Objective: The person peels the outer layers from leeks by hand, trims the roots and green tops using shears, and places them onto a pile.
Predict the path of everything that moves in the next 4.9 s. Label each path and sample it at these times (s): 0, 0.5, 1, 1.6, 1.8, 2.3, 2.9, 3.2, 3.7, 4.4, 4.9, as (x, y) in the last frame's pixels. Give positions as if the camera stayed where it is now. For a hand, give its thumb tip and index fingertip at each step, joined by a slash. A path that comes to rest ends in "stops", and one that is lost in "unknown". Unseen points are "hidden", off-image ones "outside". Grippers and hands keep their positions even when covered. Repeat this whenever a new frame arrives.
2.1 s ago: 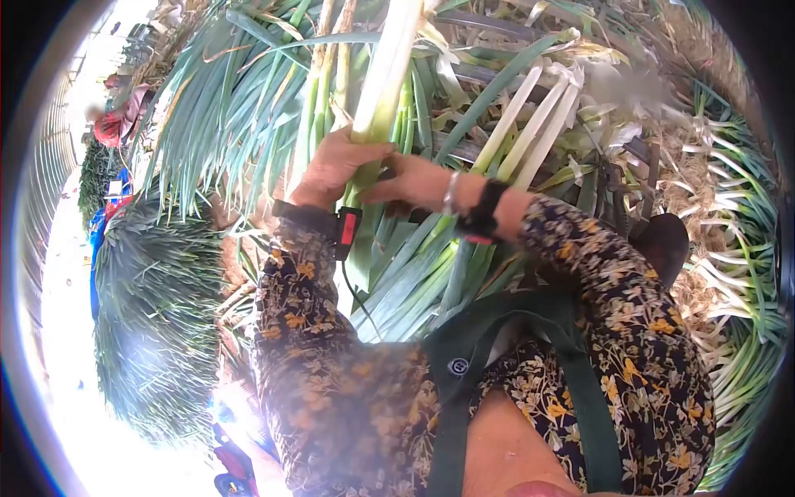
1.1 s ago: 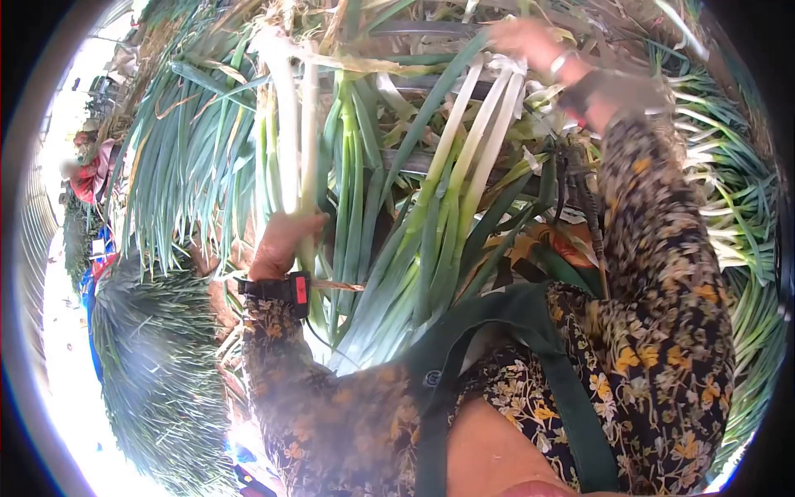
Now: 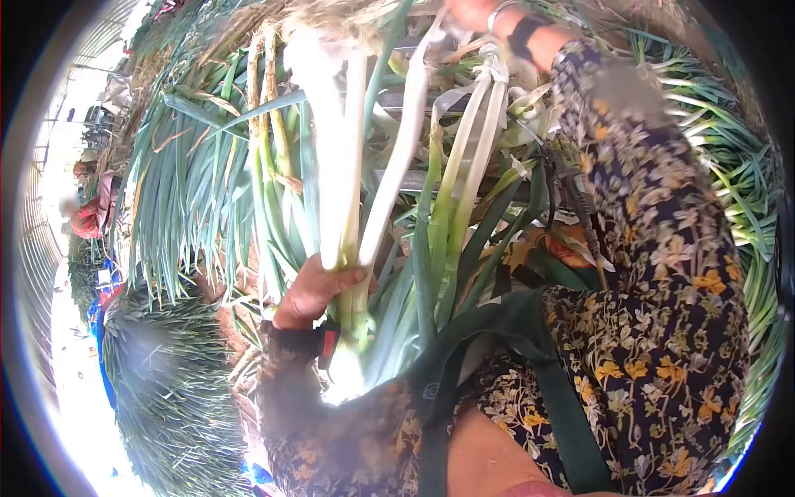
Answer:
bunch of peeled leeks: (342, 236) (320, 233) (345, 220) (362, 254) (361, 255) (373, 240) (379, 240) (366, 248) (390, 254) (443, 284) (447, 290)
left hand: (364, 275)/(366, 266) (337, 254)/(342, 255) (351, 229)/(351, 212) (379, 290)/(371, 261) (378, 293)/(369, 271) (388, 275)/(375, 257) (395, 269)/(377, 251) (386, 271)/(375, 258) (397, 299)/(399, 258) (428, 334)/(435, 298) (432, 332)/(438, 298)
right hand: (444, 24)/(436, 19) (480, 113)/(459, 100) (402, 216)/(389, 202) (483, 6)/(490, 2) (531, 1)/(546, 0) (436, 83)/(442, 78) (406, 112)/(423, 119) (492, 89)/(486, 76) (432, 223)/(413, 218) (530, 34)/(533, 24) (515, 154)/(498, 140)

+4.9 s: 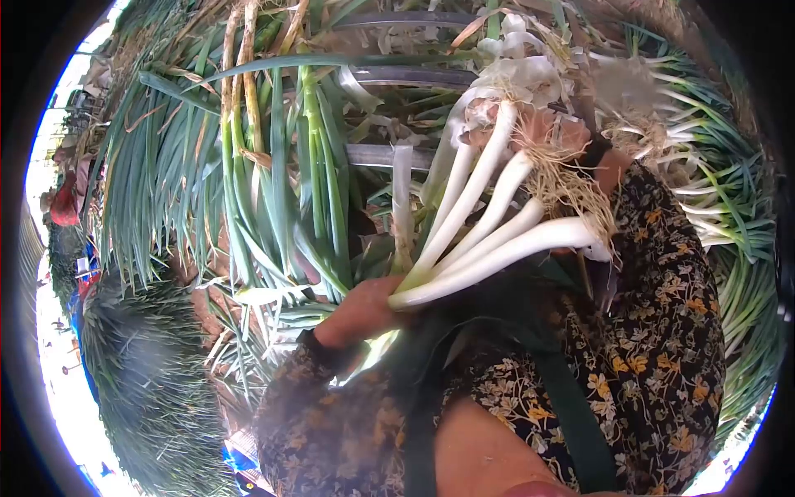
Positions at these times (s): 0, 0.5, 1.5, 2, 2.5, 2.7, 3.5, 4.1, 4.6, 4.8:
bunch of peeled leeks: (432, 273) (372, 250) (294, 208) (305, 21) outside outside (453, 137) (444, 163) (460, 166) (434, 170)
left hand: (415, 320)/(421, 282) (369, 295)/(370, 268) (291, 283)/(296, 232) (189, 218)/(163, 204) (224, 217)/(213, 201) (236, 242)/(230, 240) (322, 143)/(331, 147) (306, 101)/(298, 97) (383, 134)/(382, 131) (449, 196)/(446, 196)
right hand: (509, 128)/(491, 113) (545, 33)/(546, 28) (303, 95)/(263, 101) unknown

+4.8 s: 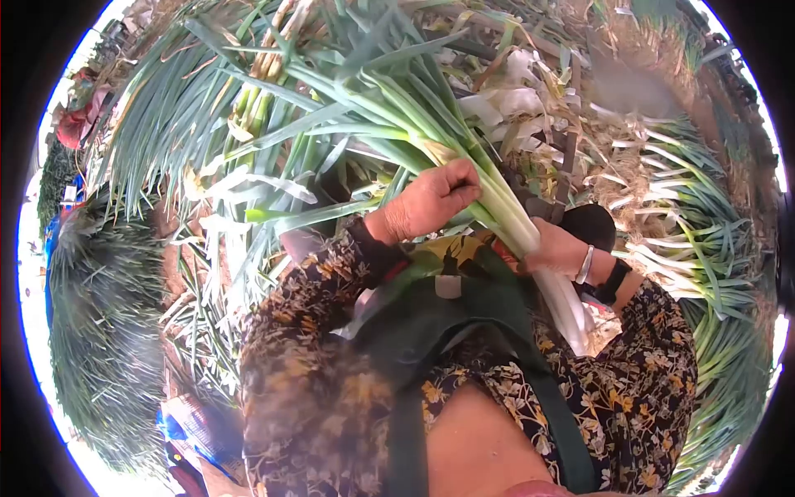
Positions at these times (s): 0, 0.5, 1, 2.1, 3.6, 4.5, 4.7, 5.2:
bunch of peeled leeks: (466, 168) (465, 167) (479, 189) (483, 168) (654, 166) hidden hidden hidden
single thin leek: hidden hidden hidden hidden (441, 173) (411, 153) (365, 122) (236, 166)
left hand: (478, 192)/(475, 191) (502, 236)/(504, 237) (468, 183)/(478, 168) (395, 158)/(391, 163) (388, 112)/(390, 74) (390, 130)/(391, 115) (388, 120)/(387, 105) (337, 186)/(330, 179)
right hand: (520, 272)/(507, 238) (509, 255)/(491, 232) (506, 240)/(487, 219) (528, 235)/(508, 215) (657, 224)/(653, 196) (525, 270)/(519, 240) (494, 252)/(498, 227) (438, 221)/(440, 186)

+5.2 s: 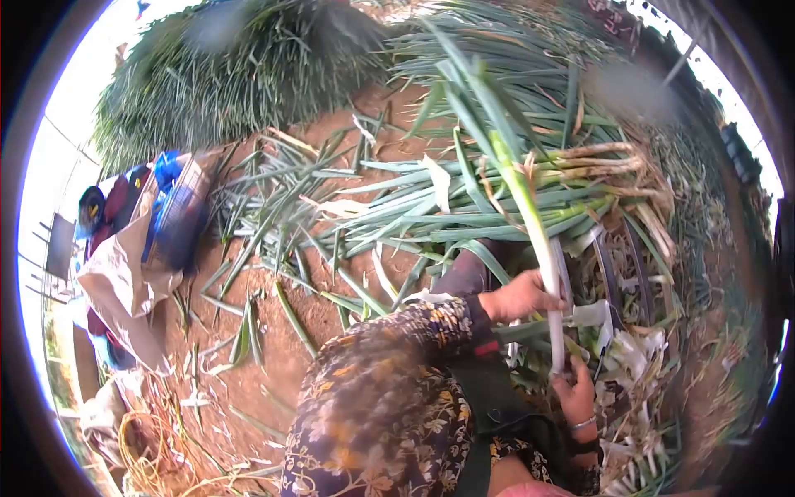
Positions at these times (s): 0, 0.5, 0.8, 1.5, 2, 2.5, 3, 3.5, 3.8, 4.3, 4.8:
single thin leek: (524, 205) (162, 200) hidden hidden hidden hidden hidden hidden hidden hidden hidden
dark metal shears: hidden hidden (570, 422) (636, 400) (625, 380) (622, 403) (590, 373) (598, 353) (621, 326) (609, 349) (622, 338)
bunch of three leeks: hidden hidden hidden (571, 173) (578, 203) (589, 313) (571, 325) (574, 321) (580, 321) (590, 328) (591, 325)
left hand: (564, 307)/(565, 299) (189, 199)/(188, 191) (206, 196)/(207, 195) (555, 191)/(551, 157) (544, 217)/(547, 191) (594, 316)/(592, 298) (572, 312)/(568, 307) (567, 303)/(570, 291) (568, 308)/(570, 301) (570, 327)/(573, 310) (571, 327)/(574, 308)
right hand: (554, 377)/(570, 361) (589, 378)/(605, 375) (583, 400)/(597, 396) (626, 426)/(622, 414) (621, 408)/(617, 385) (621, 418)/(611, 399) (576, 394)/(573, 398) (584, 372)/(585, 376) (607, 336)/(605, 345) (595, 365)/(599, 371) (608, 350)/(610, 354)

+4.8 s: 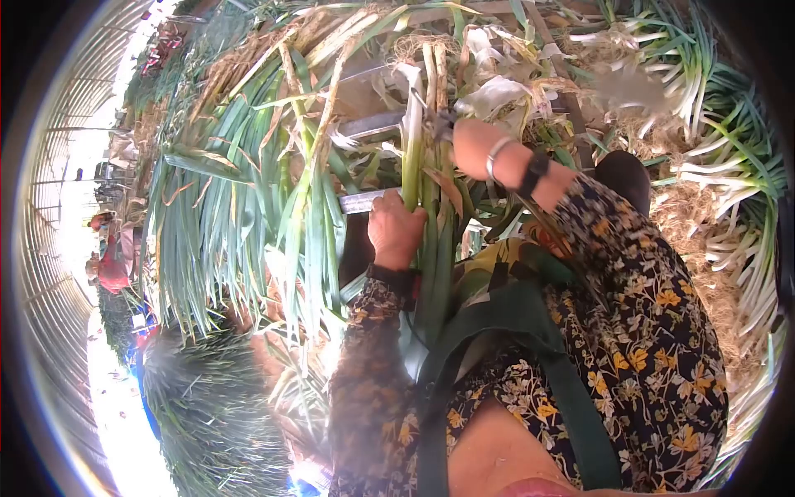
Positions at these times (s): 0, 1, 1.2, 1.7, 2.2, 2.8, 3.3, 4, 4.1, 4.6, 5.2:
dark metal shears: (443, 128) (478, 235) (477, 228) (461, 179) (454, 189) (447, 154) (455, 190) (494, 196) (499, 198) (491, 254) (480, 230)
bunch of three leeks: (422, 174) (418, 184) (419, 179) (418, 182) (414, 166) (397, 169) (384, 185) (400, 217) (401, 213) (388, 199) (387, 201)
left hand: (419, 210)/(396, 202) (420, 202)/(408, 197) (426, 204)/(413, 198) (431, 211)/(414, 193) (437, 211)/(414, 193) (420, 218)/(396, 189) (412, 230)/(389, 204) (469, 222)/(447, 208) (458, 224)/(440, 212) (420, 229)/(415, 217) (427, 231)/(413, 209)
right hand: (457, 156)/(466, 147) (505, 265)/(513, 241) (506, 264)/(513, 240) (479, 211)/(493, 195) (461, 212)/(464, 191) (454, 182)/(471, 168) (463, 203)/(477, 181) (498, 221)/(509, 198) (501, 223)/(509, 200) (508, 281)/(518, 260) (497, 263)/(510, 240)

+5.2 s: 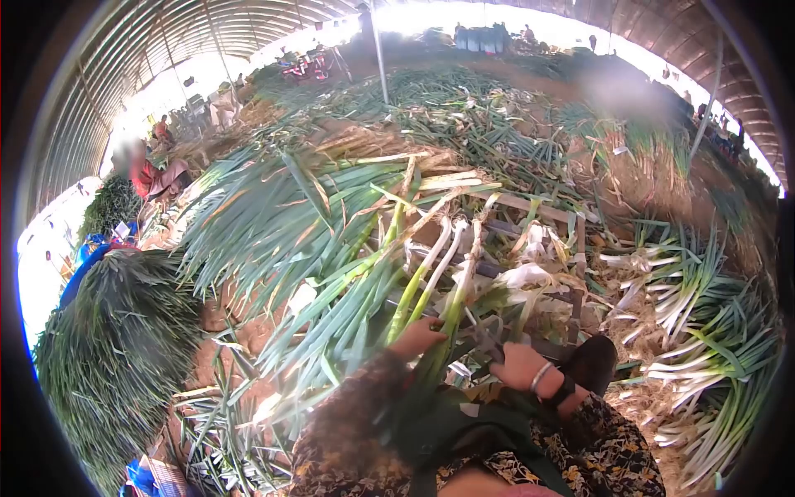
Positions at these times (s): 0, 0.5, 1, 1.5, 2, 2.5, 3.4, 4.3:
dark metal shears: (489, 343) (486, 353) (478, 325) (471, 313) (477, 330) (485, 355) (484, 354) (469, 320)
bunch of three leeks: (429, 304) (424, 312) (421, 329) (423, 317) (426, 313) (425, 318) (408, 297) (416, 342)
left hand: (444, 338)/(440, 321) (424, 356)/(425, 338) (427, 380)/(425, 366) (452, 347)/(439, 344) (451, 349)/(441, 342) (452, 350)/(442, 343) (403, 314)/(394, 302) (414, 364)/(401, 347)
right hand: (492, 367)/(504, 359) (490, 376)/(499, 366) (476, 341)/(491, 334) (471, 331)/(485, 327) (474, 347)/(490, 338) (484, 368)/(499, 354) (484, 376)/(496, 364) (471, 336)/(484, 331)

